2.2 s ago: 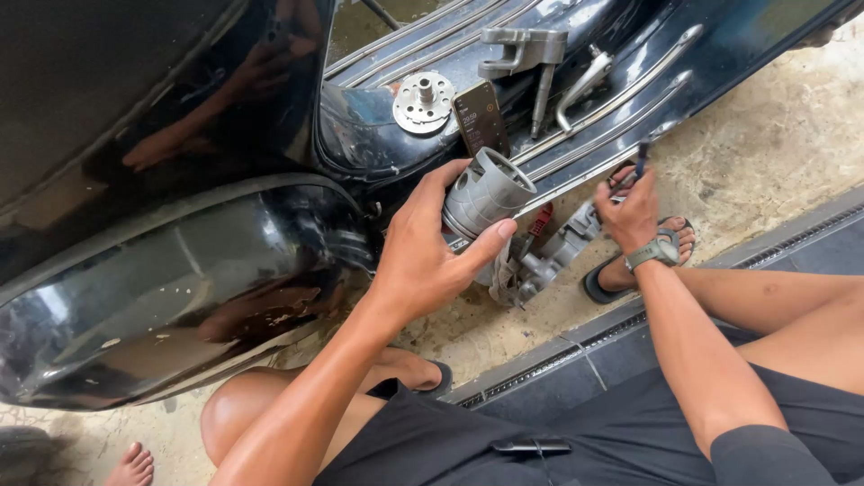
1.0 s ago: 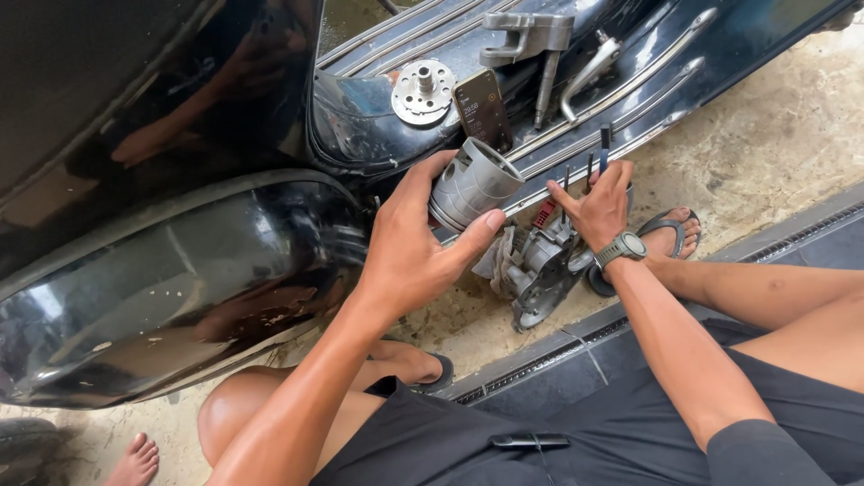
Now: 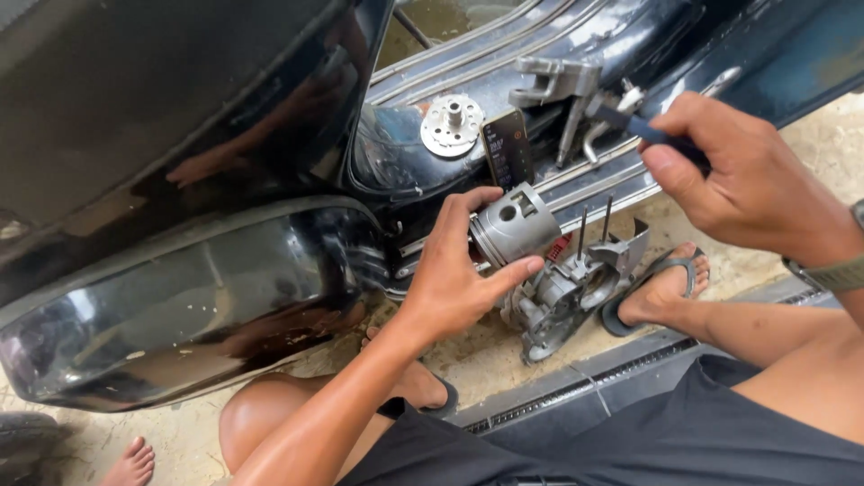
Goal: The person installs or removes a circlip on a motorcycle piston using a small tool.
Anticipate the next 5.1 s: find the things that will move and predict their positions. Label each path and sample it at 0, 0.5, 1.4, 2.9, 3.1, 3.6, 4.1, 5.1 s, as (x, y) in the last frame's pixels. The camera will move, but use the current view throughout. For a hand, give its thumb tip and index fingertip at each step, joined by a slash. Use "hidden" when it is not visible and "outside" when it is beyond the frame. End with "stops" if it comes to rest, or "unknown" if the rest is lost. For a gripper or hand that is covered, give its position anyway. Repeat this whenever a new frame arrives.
silver metal piston: (514, 227) (494, 207) (486, 204) (512, 211) (510, 215) (504, 208) (504, 218) (501, 218)
small blue-handled brush: (661, 138) (574, 192) (543, 194) (584, 174) (577, 202) (575, 204) (581, 184) (572, 168)
left hand: (537, 259)/(499, 195) (516, 239)/(484, 179) (506, 242)/(478, 169) (511, 238)/(511, 150) (509, 240)/(520, 155) (507, 229)/(508, 165) (497, 214)/(508, 166) (476, 189)/(504, 171)
right hand: (655, 154)/(654, 141) (592, 204)/(581, 188) (561, 201)/(543, 179) (598, 173)/(597, 168) (584, 207)/(575, 191) (580, 208)/(581, 201) (581, 193)/(571, 184) (564, 197)/(556, 183)

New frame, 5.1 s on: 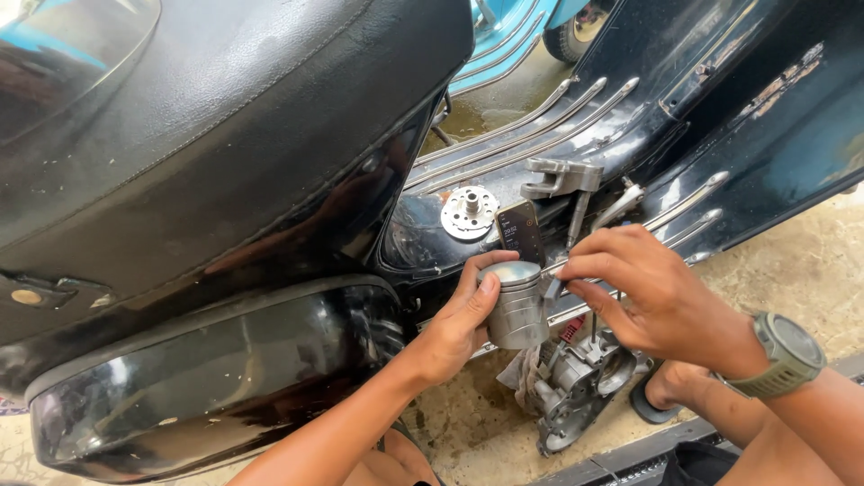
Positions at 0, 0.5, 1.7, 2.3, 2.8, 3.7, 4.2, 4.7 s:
silver metal piston: (514, 304) (516, 304) (522, 302) (525, 300) stops
small blue-handled brush: (578, 262) (580, 260) (590, 258) (593, 254) (588, 253) (597, 256) stops
left hand: (492, 277)/(517, 260) (488, 273)/(518, 261) (503, 279)/(518, 254) (503, 280)/(518, 263) (507, 278)/(524, 259) (539, 327)/(529, 254) (540, 317)/(528, 262) (546, 320)/(532, 269)
right hand: (572, 288)/(564, 275) (580, 284)/(570, 274) (582, 286)/(573, 280) (580, 285)/(571, 276) (588, 272)/(574, 271) (583, 279)/(574, 256) (582, 287)/(568, 268) (584, 297)/(569, 282)

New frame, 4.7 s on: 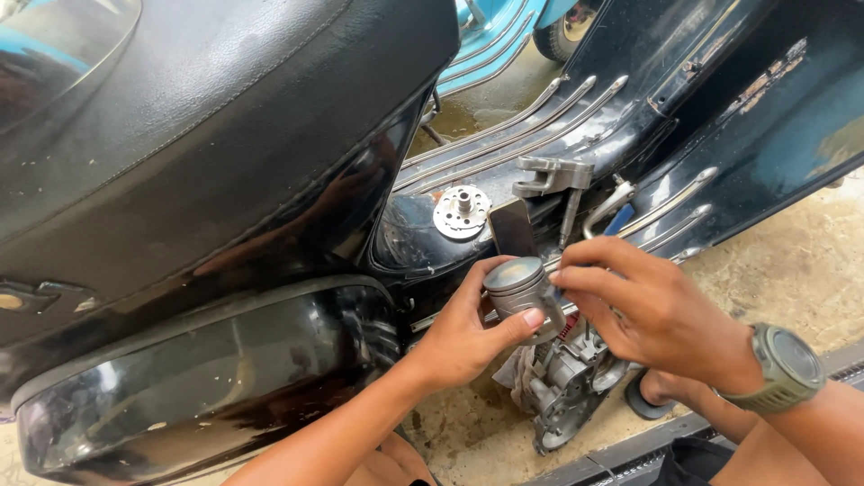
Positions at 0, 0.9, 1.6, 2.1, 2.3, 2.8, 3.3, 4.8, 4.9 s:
left hand: (538, 318)/(524, 268) (537, 312)/(514, 267) (543, 317)/(509, 265) (544, 321)/(503, 264) (547, 322)/(502, 263) (549, 328)/(509, 257) stops
right hand: (575, 294)/(560, 280) (566, 297)/(555, 282) (573, 277)/(561, 270) (568, 288)/(558, 278) (564, 312)/(553, 294) (570, 304)/(558, 293) (573, 293)/(559, 278) (579, 284)/(563, 271) (577, 282)/(564, 271)

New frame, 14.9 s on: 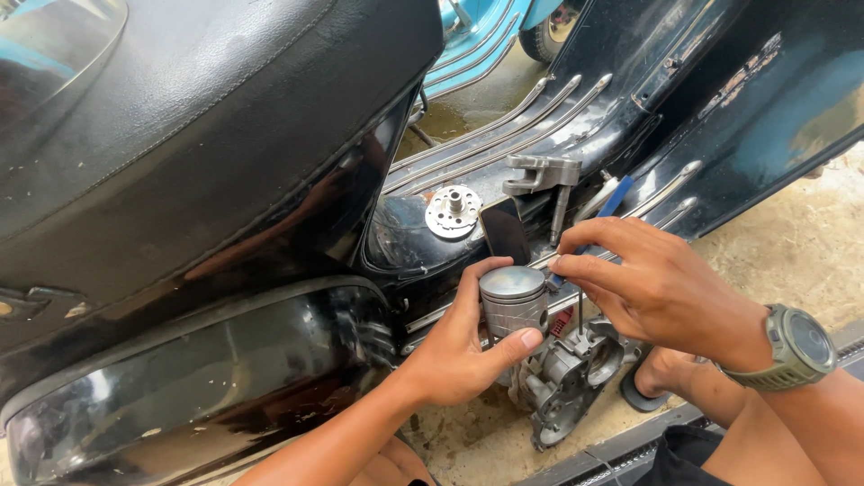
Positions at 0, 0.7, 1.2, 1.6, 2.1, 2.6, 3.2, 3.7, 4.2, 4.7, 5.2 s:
small blue-handled brush: (591, 229) (590, 235) (593, 232) (592, 235) (592, 235) (595, 235) (593, 238) (594, 241) (601, 245) (608, 248) (617, 253)
right hand: (573, 279)/(558, 267) (575, 284)/(557, 270) (576, 281)/(560, 269) (576, 283)/(558, 269) (576, 283)/(558, 269) (578, 279)/(560, 269) (577, 286)/(560, 275) (577, 285)/(558, 275) (578, 291)/(561, 278) (580, 290)/(565, 280) (575, 297)/(563, 286)

